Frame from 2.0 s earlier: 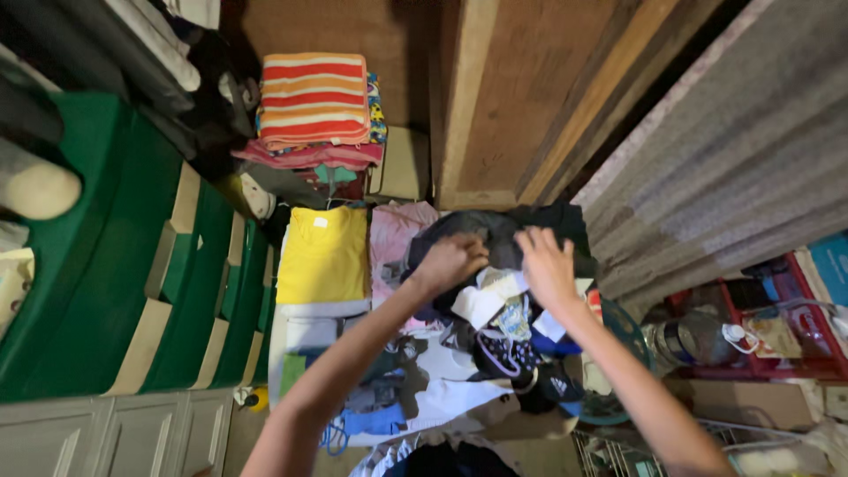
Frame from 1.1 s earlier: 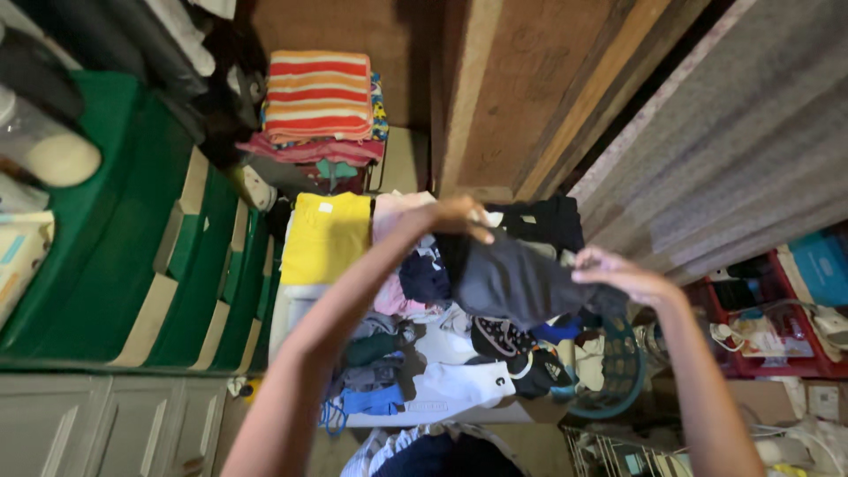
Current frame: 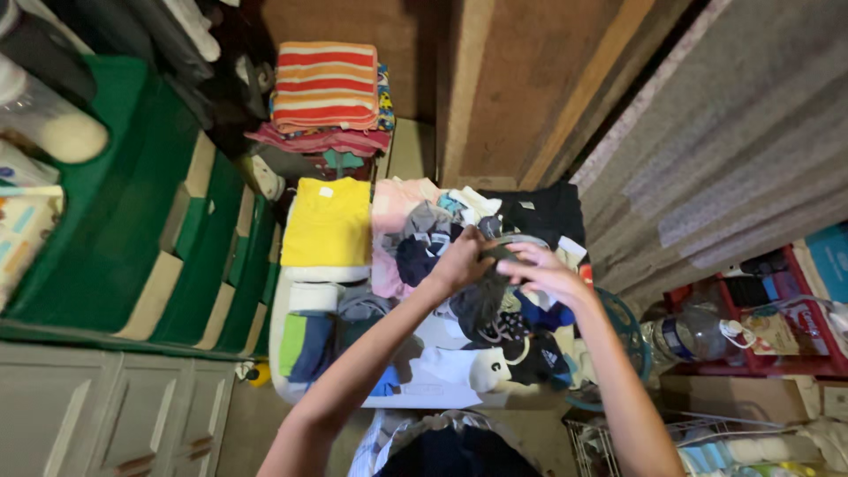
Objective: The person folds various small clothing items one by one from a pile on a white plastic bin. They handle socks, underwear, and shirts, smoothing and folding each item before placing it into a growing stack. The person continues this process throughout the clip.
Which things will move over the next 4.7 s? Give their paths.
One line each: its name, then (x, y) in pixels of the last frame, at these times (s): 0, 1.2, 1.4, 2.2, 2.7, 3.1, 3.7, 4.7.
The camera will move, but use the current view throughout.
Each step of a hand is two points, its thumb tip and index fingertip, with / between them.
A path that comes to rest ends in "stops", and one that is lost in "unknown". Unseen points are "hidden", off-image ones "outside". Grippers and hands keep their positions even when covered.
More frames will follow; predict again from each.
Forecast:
dark gray underwear: (484, 291) (506, 270) (520, 261) (529, 298) (529, 292) (470, 308) (365, 334) (353, 376)
navy briefs with white waistband: (420, 257) (420, 257) (420, 257) (420, 257) (420, 257) (420, 257) (420, 257) (466, 258)
left hand: (491, 259)/(496, 243) (506, 258)/(493, 225) (507, 243)/(504, 221) (506, 291)/(514, 297) (500, 299)/(504, 284) (459, 308)/(483, 268) (351, 355)/(358, 314) (470, 252)/(472, 226)
right hand: (507, 268)/(508, 252) (513, 285)/(515, 266) (547, 275)/(524, 265) (562, 297)/(543, 277) (528, 284)/(541, 265) (500, 282)/(488, 257) (483, 318)/(468, 309) (530, 232)/(525, 214)

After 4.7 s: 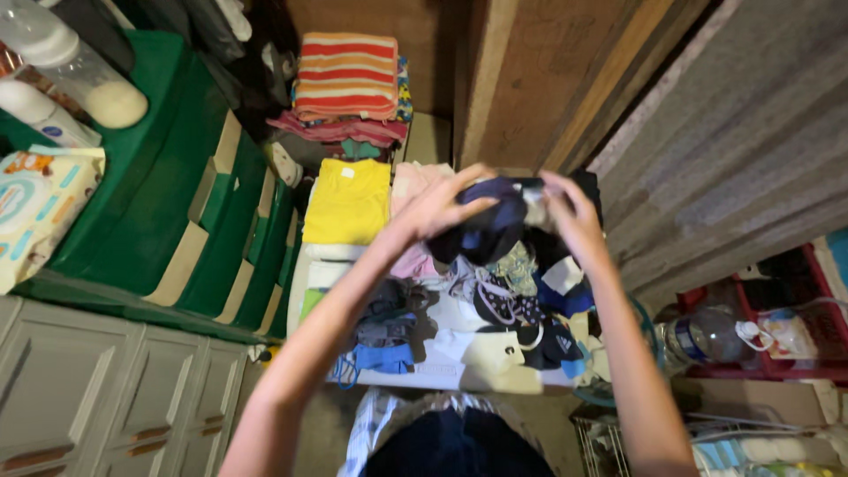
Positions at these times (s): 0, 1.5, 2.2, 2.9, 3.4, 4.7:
navy briefs with white waistband: (484, 223) (493, 244) (517, 311) (536, 202) (545, 233) (494, 202)
left hand: (491, 205)/(493, 183) (552, 189)/(534, 197) (569, 244)/(549, 251) (446, 216)/(468, 198) (443, 211)/(442, 202) (452, 232)/(440, 222)
right hand: (548, 196)/(544, 180) (580, 206)/(523, 179) (566, 271)/(541, 237) (629, 220)/(626, 204) (688, 216)/(716, 203) (542, 240)/(547, 230)

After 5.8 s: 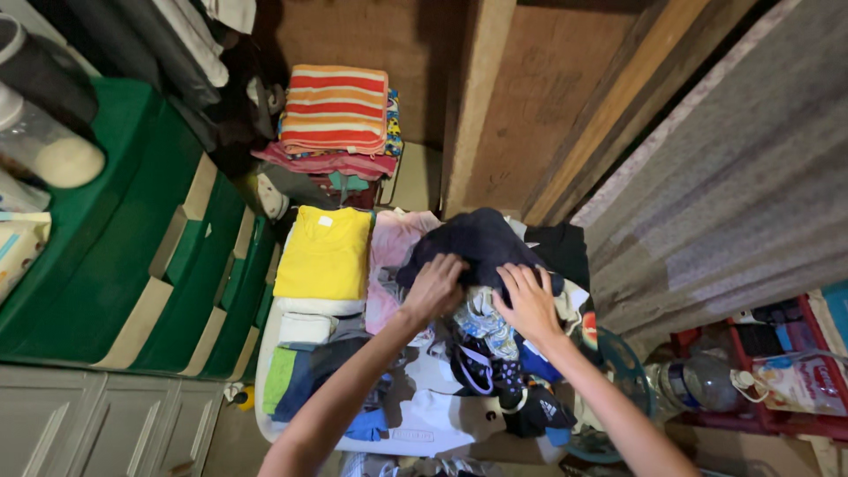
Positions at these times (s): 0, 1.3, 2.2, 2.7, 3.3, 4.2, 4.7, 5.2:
navy briefs with white waistband: (480, 248) (476, 279) (492, 319) (479, 314) (489, 307) (499, 327) (549, 354) (525, 344)
left hand: (459, 288)/(464, 271) (464, 330)/(451, 287) (457, 290)/(449, 278) (472, 288)/(475, 281) (460, 326)/(491, 313) (493, 327)/(482, 304) (526, 399)/(523, 370) (509, 371)/(501, 337)
right hand: (497, 293)/(503, 271) (499, 314)/(494, 291) (546, 324)/(536, 319) (479, 305)/(479, 287) (499, 312)/(509, 310) (510, 351)/(524, 322) (575, 387)/(543, 341) (534, 354)/(547, 321)

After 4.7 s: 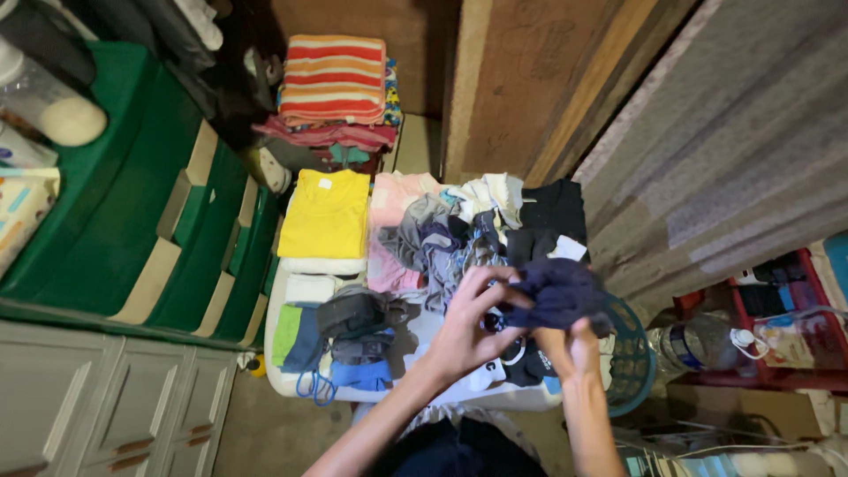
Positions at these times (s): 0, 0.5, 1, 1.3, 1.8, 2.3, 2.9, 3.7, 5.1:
navy briefs with white waistband: (554, 294) (530, 285) (536, 269) (510, 268) (519, 267) (521, 293) (526, 298) (521, 305) (339, 282)
left hand: (529, 331)/(525, 302) (513, 308)/(504, 272) (501, 284)/(495, 260) (489, 285)/(476, 267) (500, 286)/(480, 260) (509, 313)/(511, 285) (523, 320)/(519, 289) (511, 363)/(505, 267) (344, 299)/(328, 261)
right hand: (580, 330)/(549, 290) (539, 298)/(554, 266) (540, 282)/(562, 274) (520, 303)/(535, 270) (554, 264)/(568, 278) (567, 296)/(538, 259) (537, 310)/(536, 285) (539, 295)/(551, 280) (469, 312)/(463, 295)

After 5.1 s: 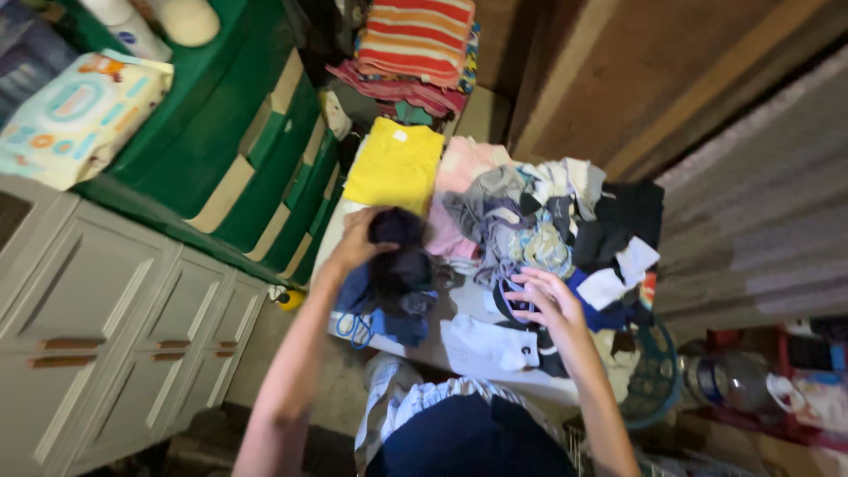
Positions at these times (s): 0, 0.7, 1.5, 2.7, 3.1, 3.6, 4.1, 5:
black and purple polka-dot bra: (511, 299) (511, 299) (511, 299) (581, 292) (840, 262) (796, 273) (535, 293) (608, 226)
long white and gray sock: hidden hidden (582, 212) (629, 217) stops
left hand: (396, 248)/(390, 207) (439, 229)/(436, 215) (608, 181)/(612, 180) (528, 209)/(524, 196) (514, 235)/(521, 224) (706, 265)/(746, 198) (578, 298)/(563, 268) (641, 258)/(654, 207)
right hand: (530, 287)/(525, 269) (572, 343)/(569, 334) (584, 265)/(632, 231) (586, 305)/(593, 271) outside outside/(793, 191) (619, 291)/(608, 226) (684, 232)/(626, 227)

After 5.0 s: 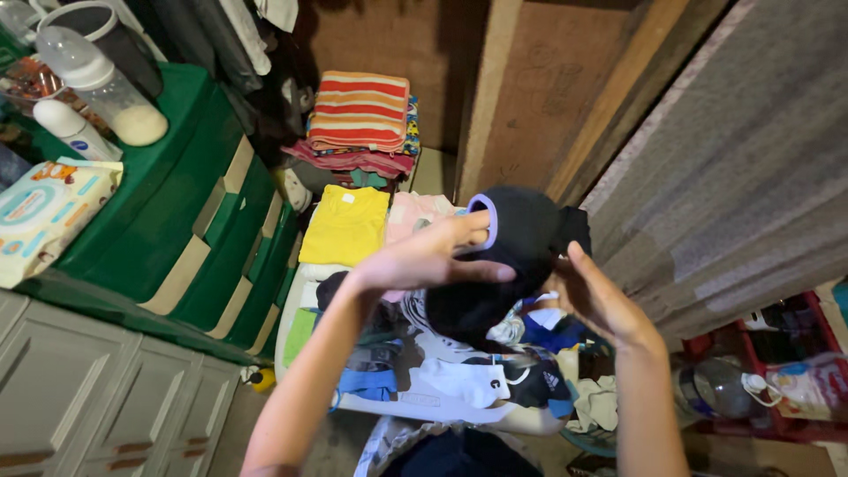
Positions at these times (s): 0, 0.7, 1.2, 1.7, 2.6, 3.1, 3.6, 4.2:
black and purple polka-dot bra: (497, 258) (460, 255) (475, 263) (478, 259) (401, 250) (463, 318) (401, 358) (395, 365)
white sock with black logo: (466, 382) (466, 382) (466, 382) (466, 382) (466, 382) hidden hidden (528, 361)
left hand: (511, 280)/(524, 237) (456, 205)/(469, 174) (473, 208)/(496, 186) (448, 232)/(457, 231) (389, 257)/(404, 246) (406, 326)/(417, 321) (379, 349)/(395, 351) (372, 354)/(386, 357)
right hand: (576, 252)/(535, 256) (494, 293)/(474, 294) (480, 242)/(490, 205) (489, 232)/(496, 206) (510, 281)/(472, 278) (492, 334)/(486, 320) (485, 371)/(475, 376) (542, 373)/(539, 368)

